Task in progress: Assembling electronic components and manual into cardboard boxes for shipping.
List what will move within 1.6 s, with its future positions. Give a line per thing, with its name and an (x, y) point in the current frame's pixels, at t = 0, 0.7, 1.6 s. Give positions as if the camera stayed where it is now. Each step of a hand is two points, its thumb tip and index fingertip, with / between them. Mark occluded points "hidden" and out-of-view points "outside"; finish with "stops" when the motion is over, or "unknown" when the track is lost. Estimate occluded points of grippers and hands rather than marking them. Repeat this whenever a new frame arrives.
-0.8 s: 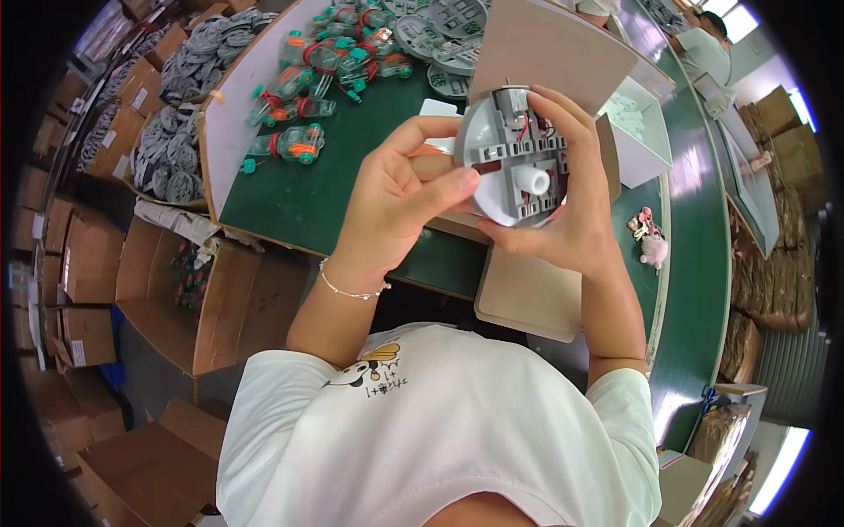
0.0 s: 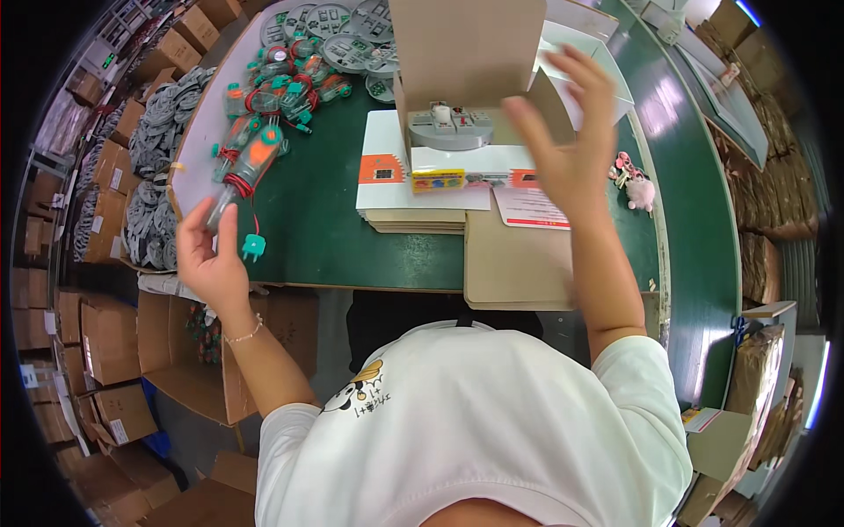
clear and orange component with red wire and teal plug: (249, 165) (520, 125) hidden
open cardboard box with printed front: (468, 112) (468, 112) (705, 171)
left hand: (237, 208)/(217, 198) (532, 165)/(525, 153) (401, 181)/(357, 154)
right hand: (500, 113)/(541, 54) (548, 163)/(535, 142) (704, 239)/(693, 239)

